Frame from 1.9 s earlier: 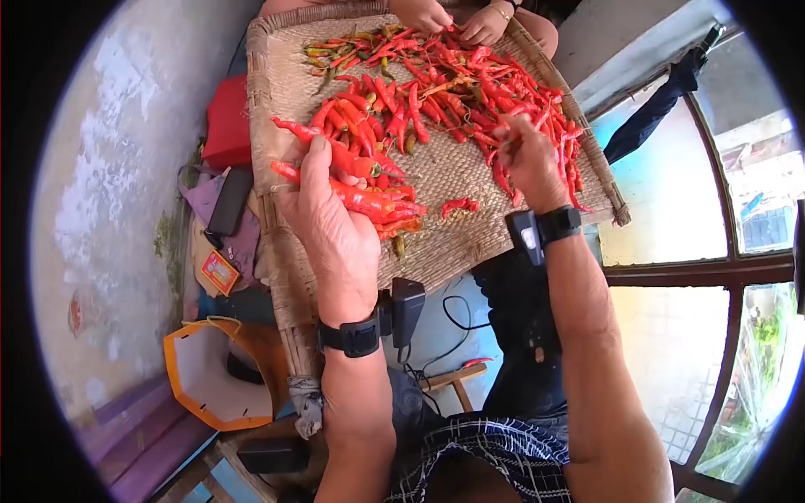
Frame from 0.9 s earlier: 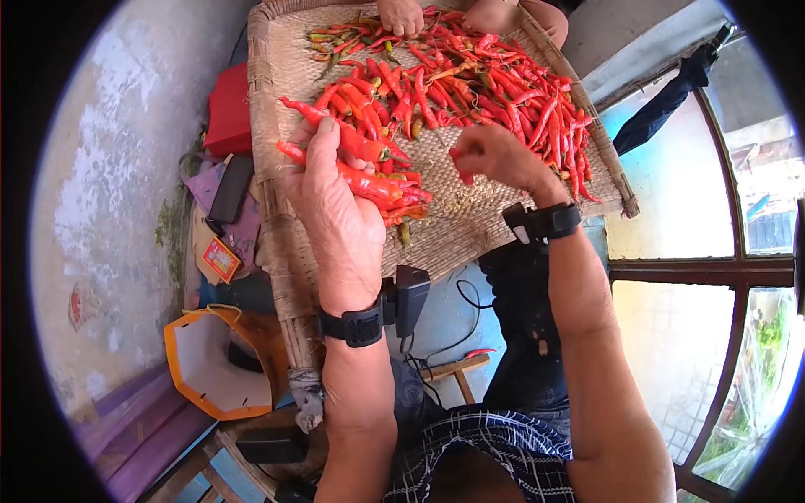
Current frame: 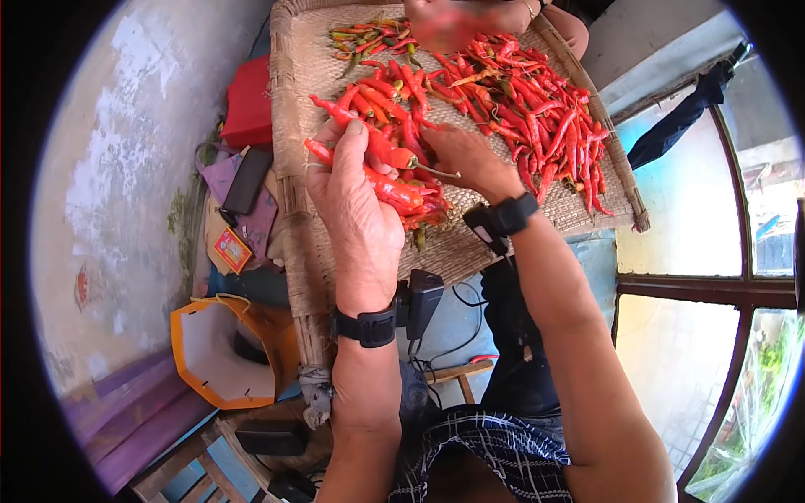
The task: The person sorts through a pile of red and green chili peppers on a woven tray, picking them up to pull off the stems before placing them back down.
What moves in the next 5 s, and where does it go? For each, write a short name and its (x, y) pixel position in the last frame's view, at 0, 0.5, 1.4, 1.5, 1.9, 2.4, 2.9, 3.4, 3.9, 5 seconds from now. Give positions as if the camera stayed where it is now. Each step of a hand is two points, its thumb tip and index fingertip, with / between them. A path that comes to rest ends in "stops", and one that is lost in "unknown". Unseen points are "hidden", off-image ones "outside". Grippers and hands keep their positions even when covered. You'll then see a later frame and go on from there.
bunch of red chili peppers: (375, 157) (387, 158) (423, 186) (427, 185) (427, 188) (426, 182) (428, 186) (417, 186) (406, 181) (408, 182)
pointed red chili: hidden (465, 127) (525, 99) hidden hidden hidden hidden hidden hidden hidden
straight red chili: hidden hidden hidden hidden hidden (438, 190) (549, 78) hidden hidden hidden
left hand: (350, 123)/(352, 110) (378, 127)/(371, 105) (402, 139)/(404, 138) (404, 141)/(406, 139) (405, 139)/(407, 138) (413, 136)/(416, 144) (399, 128)/(403, 134) (390, 128)/(393, 131) (367, 128)/(371, 127) (376, 128)/(378, 128)
right hand: (435, 158)/(432, 146) (487, 145)/(487, 126) (531, 112)/(520, 122) (584, 104)/(573, 108) (461, 162)/(448, 160) (441, 202)/(442, 186) (561, 95)/(540, 96) (481, 159)/(482, 148) (535, 108)/(519, 111) (466, 163)/(478, 147)

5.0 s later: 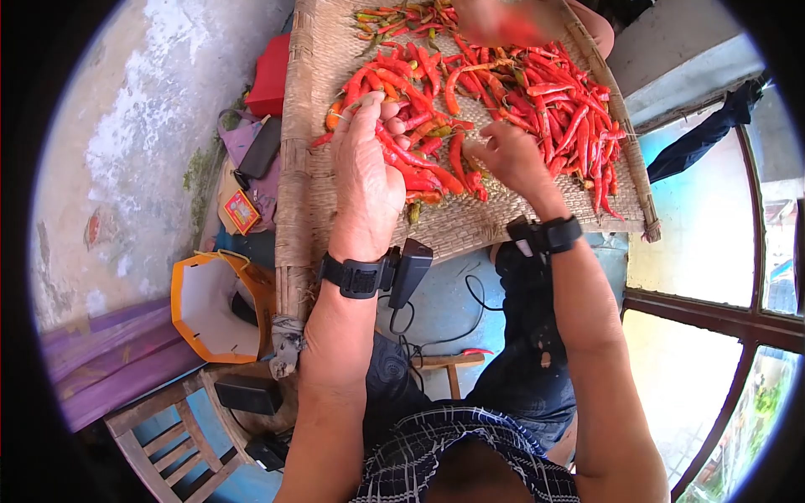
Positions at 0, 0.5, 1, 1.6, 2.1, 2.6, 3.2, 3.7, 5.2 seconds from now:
bunch of red chili peppers: (400, 151) (409, 156) (447, 150) (418, 129) (445, 166) (409, 163) (390, 157) (352, 146) (455, 133)
curved orange-red chili: (457, 156) (480, 128) (466, 107) (540, 84) hidden hidden hidden hidden hidden
slender curved red chili: hidden hidden hidden (458, 169) (458, 169) (458, 169) (451, 163) (574, 73) hidden
left hand: (373, 98)/(376, 99) (388, 99)/(391, 102) (472, 144)/(469, 140) (446, 123)/(439, 132) (465, 182)/(450, 181) (406, 99)/(410, 102) (351, 89)/(356, 88) (306, 90)/(309, 91) (479, 150)/(469, 128)
right hand: (470, 145)/(485, 131) (473, 142)/(482, 150) (482, 134)/(473, 136) (543, 97)/(523, 102) (471, 145)/(470, 157) (499, 191)/(496, 174) (466, 175)/(475, 162) (548, 103)/(544, 99) (487, 130)/(461, 145)

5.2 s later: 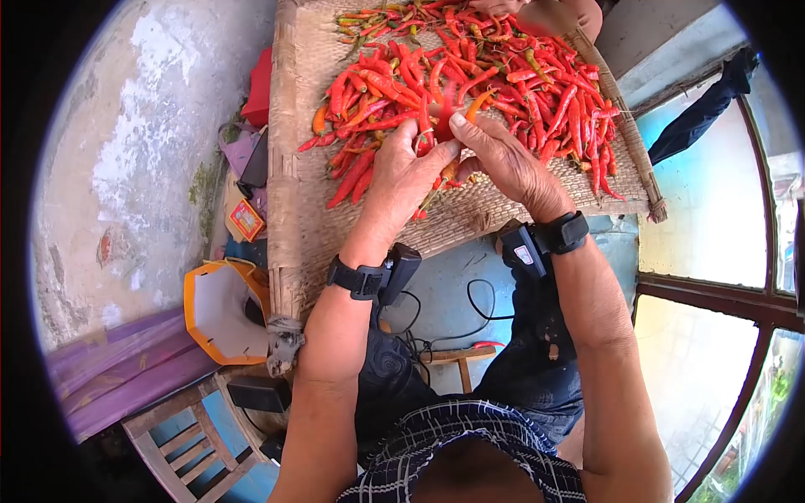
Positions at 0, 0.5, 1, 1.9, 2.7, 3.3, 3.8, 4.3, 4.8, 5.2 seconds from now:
bunch of red chili peppers: (430, 126) (368, 105) (387, 109) (355, 120) (340, 113) (349, 115) (377, 112) (400, 117) (416, 118) (429, 125)
small orange chili: (477, 106) (499, 89) hidden hidden hidden hidden hidden hidden hidden hidden
long glossy red chili: hidden (384, 111) (425, 111) (483, 118) hidden hidden hidden hidden hidden hidden
handful of mixed chili peppers: hidden hidden hidden (426, 170) (426, 170) (413, 176) (469, 123) (430, 127) hidden hidden
wrinkled yellow-green chili: hidden hidden hidden hidden hidden hidden (451, 88) (417, 103) (429, 104) (444, 109)
left hand: (455, 140)/(445, 120) (388, 109)/(390, 107) (416, 117)/(416, 118) (360, 96)/(369, 102) (341, 90)/(353, 96) (350, 92)/(362, 95) (417, 113)/(408, 114) (429, 121)/(430, 115) (439, 128)/(438, 126) (453, 144)/(451, 134)
right hand: (458, 120)/(440, 137) (537, 72)/(512, 85) (440, 145)/(441, 155) (512, 138)/(509, 133) (481, 112)/(483, 119) (418, 182)/(419, 144) (473, 118)/(466, 117) (447, 138)/(438, 114) (569, 72)/(589, 67) (459, 134)/(453, 126)

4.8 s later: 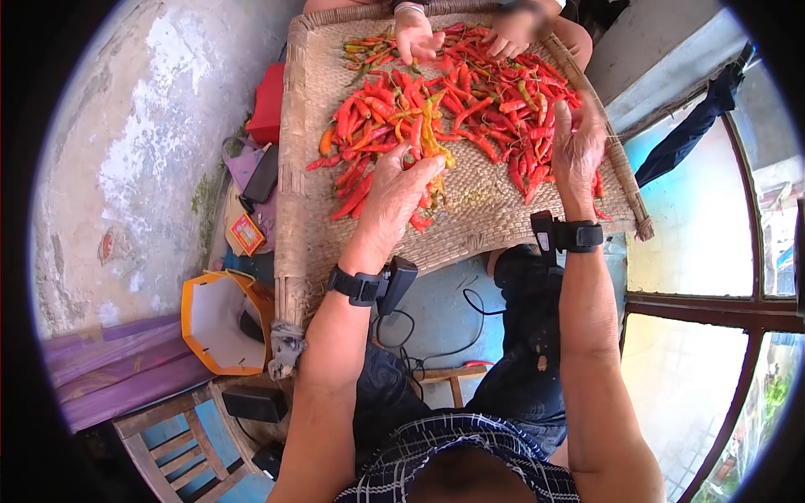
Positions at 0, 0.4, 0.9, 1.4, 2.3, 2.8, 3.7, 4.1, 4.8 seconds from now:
bunch of red chili peppers: (419, 145) (430, 151) (440, 153) (438, 165) (426, 160) (415, 156) (423, 159) (366, 128) (350, 120)
wrinkled yellow-green chili: (430, 132) (443, 137) (524, 120) (541, 111) (541, 111) (541, 111) hidden hidden hidden
small red chili: hidden hidden (450, 146) (464, 157) hidden hidden hidden hidden hidden
thin orange chili: hidden hidden hidden hidden (464, 148) (480, 141) hidden hidden hidden
left hand: (440, 155)/(438, 152) (451, 170)/(449, 161) (453, 168)/(454, 165) (456, 179)/(454, 168) (451, 160)/(443, 157) (440, 161)/(433, 156) (440, 169)/(439, 156) (371, 143)/(359, 119) (353, 128)/(344, 116)
right hand: (557, 103)/(577, 97) (457, 160)/(451, 153) (527, 132)/(522, 124) (485, 153)/(485, 144) (485, 145)/(480, 147) (496, 137)/(496, 152) (498, 135)/(497, 128) (391, 189)/(380, 155) (379, 209)/(380, 191)

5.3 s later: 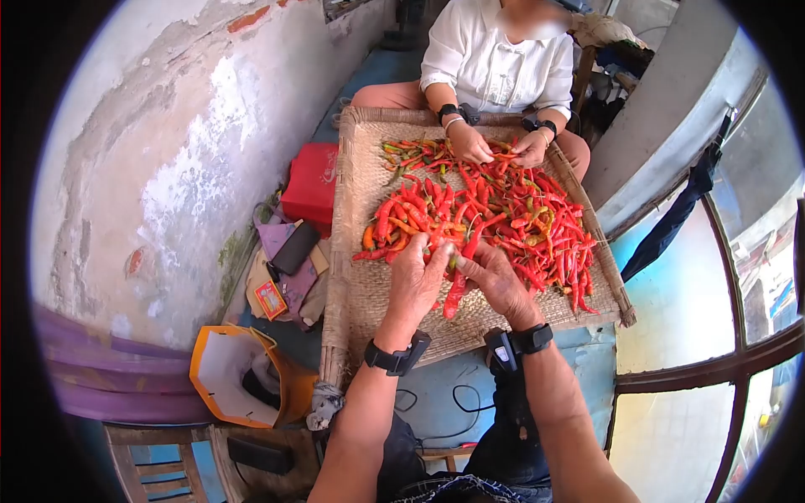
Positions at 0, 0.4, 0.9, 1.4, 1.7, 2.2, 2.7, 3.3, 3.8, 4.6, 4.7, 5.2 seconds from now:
bunch of red chili peppers: (435, 244) (443, 255) (416, 240) (416, 244) (393, 238) (376, 242) (372, 241) (393, 251) (424, 248) (414, 247) stops
plump red chili: (454, 296) (445, 304) (444, 277) (442, 271) (467, 262) hidden hidden hidden hidden hidden hidden hidden
thick red chili: hidden hidden hidden hidden hidden hidden hidden hidden hidden (511, 201) (528, 189) hidden
pale green chili: hidden hidden hidden hidden hidden (404, 251) (402, 245) (421, 255) (447, 271) (437, 264) stops
left hand: (448, 248)/(439, 242) (463, 261)/(453, 244) (430, 244)/(426, 241) (431, 242)/(429, 240) (413, 232)/(408, 231) (382, 222)/(379, 225) (376, 219)/(373, 221) (395, 226)/(393, 226) (438, 239)/(435, 236) (426, 234)/(422, 230) (427, 233)/(421, 229) (433, 230)/(427, 227)
right hand: (459, 261)/(452, 254) (451, 285)/(447, 264) (468, 246)/(462, 249) (441, 286)/(441, 286) (469, 273)/(469, 278) (444, 247)/(449, 223) (418, 263)/(419, 234) (482, 241)/(486, 244) (513, 239)/(506, 242) (525, 227)/(518, 232) (537, 220)/(528, 224) (464, 260)/(464, 262)

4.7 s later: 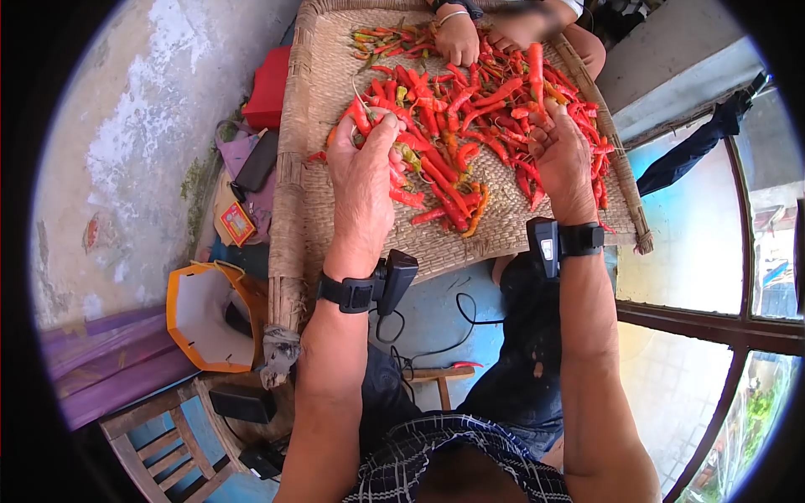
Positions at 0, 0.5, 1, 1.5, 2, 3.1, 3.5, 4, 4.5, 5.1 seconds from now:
bunch of red chili peppers: (377, 136) (381, 130) (371, 133) (366, 135) (352, 139) (375, 127) (422, 154) (383, 119) (363, 116) (366, 117)
pale green chili: (410, 157) (415, 153) (389, 149) (411, 140) (390, 144) hidden hidden hidden hidden hidden
tapered red chili: hidden hidden hidden hidden hidden (482, 103) (449, 133) hidden hidden hidden
left hand: (394, 116)/(387, 111) (401, 110)/(394, 107) (385, 108)/(380, 106) (378, 104)/(371, 105) (359, 106)/(354, 108) (397, 120)/(394, 119) (443, 161)/(426, 147) (405, 118)/(400, 118) (383, 108)/(382, 114) (388, 111)/(387, 117)
right hand: (548, 109)/(536, 113) (450, 154)/(450, 156) (475, 136)/(469, 142) (425, 155)/(431, 145) (449, 141)/(460, 159) (461, 131)/(455, 140) (441, 161)/(426, 127) (481, 143)/(480, 140) (468, 168)/(468, 160) (487, 201)/(473, 189)

